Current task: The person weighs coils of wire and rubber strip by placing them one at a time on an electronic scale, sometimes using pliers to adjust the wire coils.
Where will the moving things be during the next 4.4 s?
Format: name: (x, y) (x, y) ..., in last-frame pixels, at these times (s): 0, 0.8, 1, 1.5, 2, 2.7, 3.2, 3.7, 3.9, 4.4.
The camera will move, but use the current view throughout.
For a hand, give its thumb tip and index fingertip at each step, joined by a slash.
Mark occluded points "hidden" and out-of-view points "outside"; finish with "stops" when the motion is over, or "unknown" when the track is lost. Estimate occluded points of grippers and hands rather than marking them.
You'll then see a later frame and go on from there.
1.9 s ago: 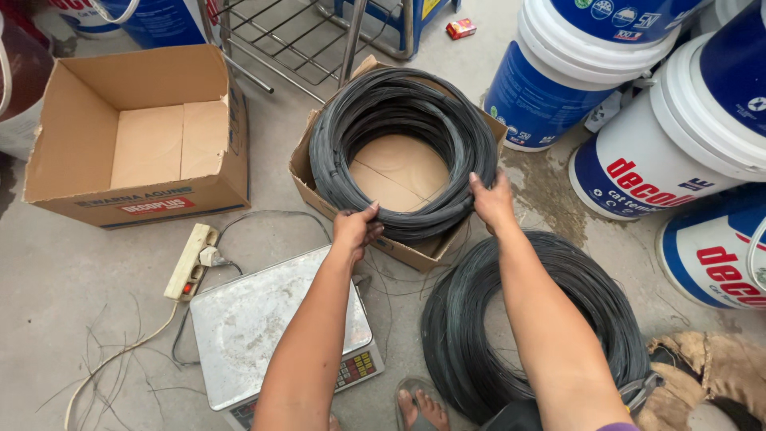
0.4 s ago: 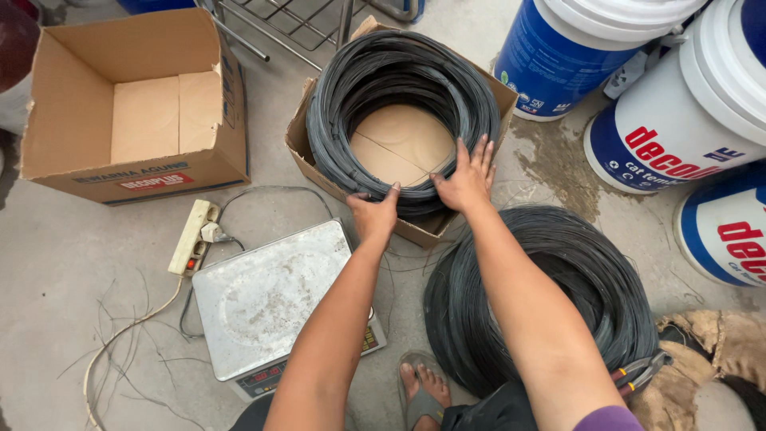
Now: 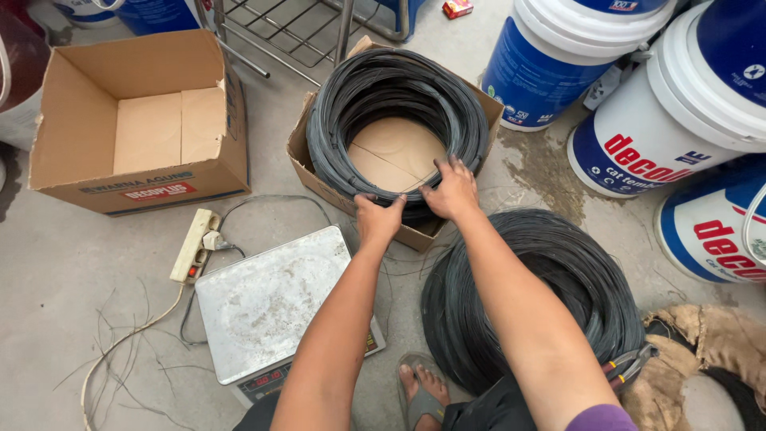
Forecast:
tied black wire coil: (397, 129) (394, 139) (401, 144) stops
grey flip-flop: (423, 393) (423, 393) (423, 393) (423, 393) (423, 393) (459, 375) (485, 363) (492, 356) (497, 352) (510, 358)
left hand: (403, 196)/(372, 198) (440, 232)/(406, 223) (492, 249)/(459, 237) (567, 353)/(530, 309) (587, 378)/(559, 326) (580, 382)/(555, 335) (579, 390)/(566, 349) (581, 391)/(569, 348) (565, 377)/(559, 349) (574, 384)/(566, 366)
right hand: (421, 189)/(436, 161) (447, 235)/(455, 202) (494, 265)/(504, 230) (562, 333)/(576, 303) (606, 366)/(617, 332) (566, 416)/(561, 381) (531, 395)/(529, 365) (553, 392)/(550, 375) (566, 381)/(565, 368) (591, 399)/(592, 386)

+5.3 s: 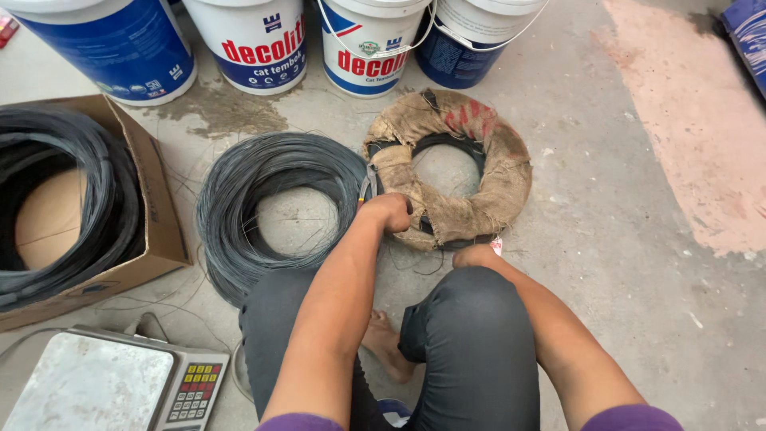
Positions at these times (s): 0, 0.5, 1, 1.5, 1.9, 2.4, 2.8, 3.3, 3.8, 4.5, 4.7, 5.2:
loose bundle of black wire loops: hidden hidden hidden (270, 211) (269, 207) (269, 209) (260, 179) (274, 184) (272, 210) (271, 206) stops
left hand: (403, 222)/(410, 215) (337, 219)/(341, 212) (299, 242)/(297, 229) (246, 252)/(235, 244) (238, 263)/(186, 268) (225, 247)/(210, 264) (234, 195)/(221, 205) (216, 176)/(230, 191) (208, 234)/(201, 250) (246, 271)/(236, 278) (232, 266)/(232, 269) (222, 251)/(229, 250)
right hand: (460, 264)/(461, 267) (387, 209)/(384, 207) (345, 221)/(345, 213) (279, 283)/(280, 267) (272, 297)/(272, 274) (264, 278)/(270, 268) (258, 250)/(254, 247) (262, 247)/(259, 241) (272, 282)/(274, 273) (261, 269)/(262, 264) (264, 269)/(264, 255) (268, 272)/(272, 264)

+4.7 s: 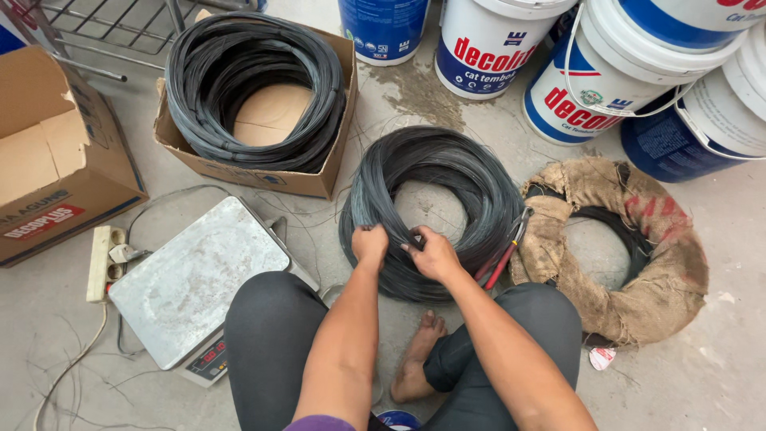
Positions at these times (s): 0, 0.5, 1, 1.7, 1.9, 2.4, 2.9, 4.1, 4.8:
left hand: (377, 228)/(373, 230) (379, 212)/(381, 214) (419, 184)/(415, 189) (409, 161)/(408, 170) (398, 172)/(402, 183) (395, 175)/(374, 175) (372, 245)/(359, 238) (394, 241)/(382, 249) (401, 235)/(374, 234)
right hand: (405, 247)/(409, 235) (406, 251)/(410, 246) (413, 247)/(416, 234) (402, 253)/(412, 260) (401, 261)/(413, 264) (395, 258)/(400, 241) (396, 242)/(403, 241) (417, 258)/(417, 247) (425, 256)/(426, 245)

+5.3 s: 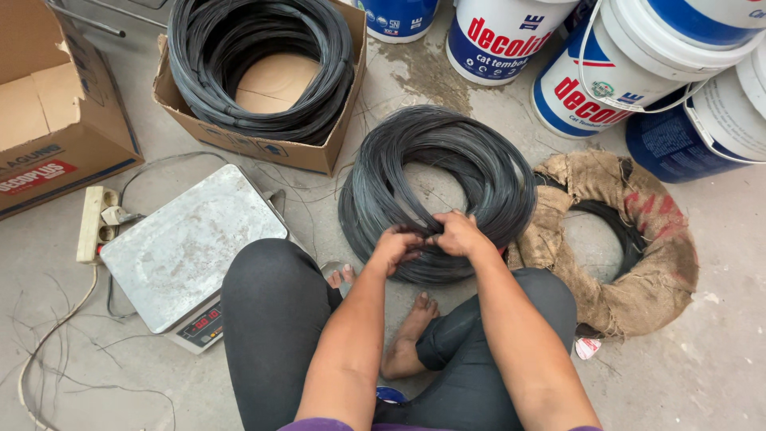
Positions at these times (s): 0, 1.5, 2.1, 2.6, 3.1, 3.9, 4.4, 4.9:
left hand: (422, 239)/(411, 227) (413, 240)/(407, 235) (419, 254)/(421, 248) (419, 239)/(419, 239) (413, 218)/(410, 219) (407, 194)/(401, 212) (406, 192)/(398, 211) (389, 205)/(385, 209)
right hand: (428, 240)/(434, 231) (416, 252)/(422, 232) (417, 236)/(424, 225) (416, 239)/(422, 227) (410, 239)/(425, 226) (425, 235)/(426, 222) (421, 230)/(409, 201) (436, 216)/(435, 195)

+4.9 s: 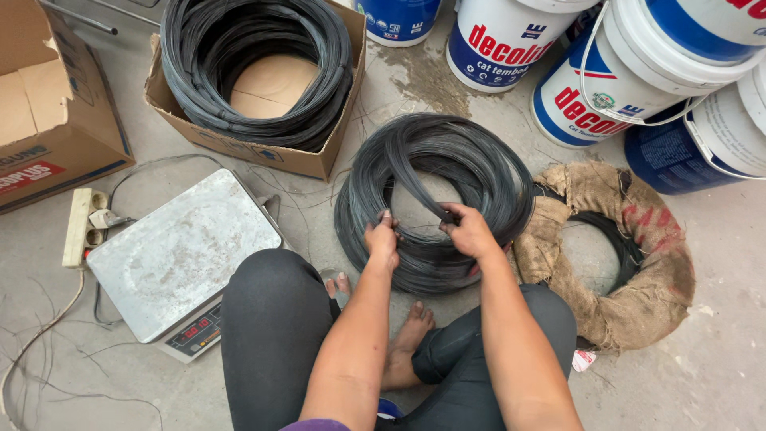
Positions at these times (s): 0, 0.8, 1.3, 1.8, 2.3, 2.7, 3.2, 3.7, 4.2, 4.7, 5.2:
loose bundle of black wire loops: (460, 180) (446, 183) (466, 170) (509, 155) (477, 165) (449, 178) (448, 184) (454, 189) (474, 163) (470, 163) (463, 179)
left hand: (389, 211)/(385, 215) (396, 214)/(401, 215) (387, 217)/(381, 223) (399, 198)/(394, 204) (399, 176)/(358, 184) (390, 179)/(398, 183) (396, 181)/(396, 189) (398, 168)/(400, 181) (416, 151)/(410, 180) (410, 166)/(410, 187) (435, 162)/(412, 170)
right hand: (437, 225)/(437, 203) (406, 245)/(412, 230) (444, 213)/(446, 211) (504, 176)/(504, 191) (454, 195)/(461, 198) (410, 232)/(421, 229) (416, 228)/(422, 223) (411, 250)/(414, 238) (416, 239)/(417, 238) (408, 241)/(411, 237) (409, 247)/(411, 247)

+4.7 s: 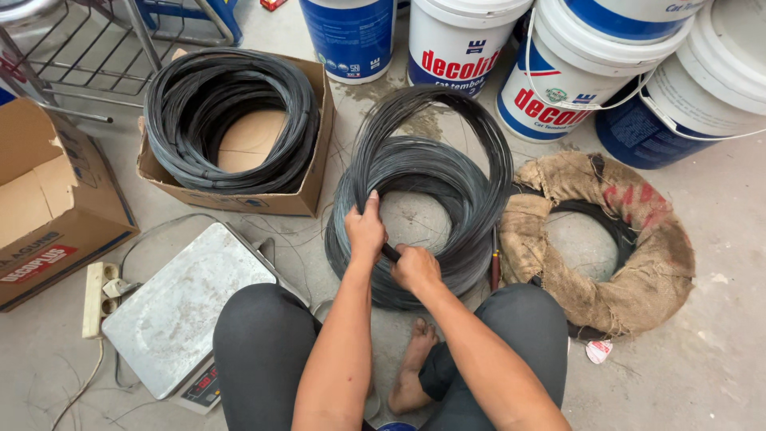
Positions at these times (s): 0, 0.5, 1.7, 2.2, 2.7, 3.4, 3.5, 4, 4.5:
loose bundle of black wire loops: (432, 180) (430, 195) (439, 193) (457, 204) (467, 197) (459, 175) (461, 169) (468, 137) (469, 134)
red-handled pliers: (494, 263) (494, 263) (494, 263) (494, 263) (494, 263) (494, 263) (494, 263) (497, 251) (490, 247)
left hand: (374, 193)/(378, 213) (396, 185)/(381, 196) (417, 156)/(399, 167) (440, 168)/(424, 190) (431, 172)/(421, 187) (417, 170)/(411, 181) (416, 166)/(414, 177) (434, 151)/(429, 170) (445, 152)/(440, 169)
right hand: (391, 263)/(395, 258) (393, 268)/(396, 267) (421, 261)/(439, 267) (428, 265)/(463, 279) (456, 274)/(496, 262) (426, 249)/(458, 239) (415, 240)/(449, 235) (489, 275)/(485, 275) (483, 265)/(492, 268)

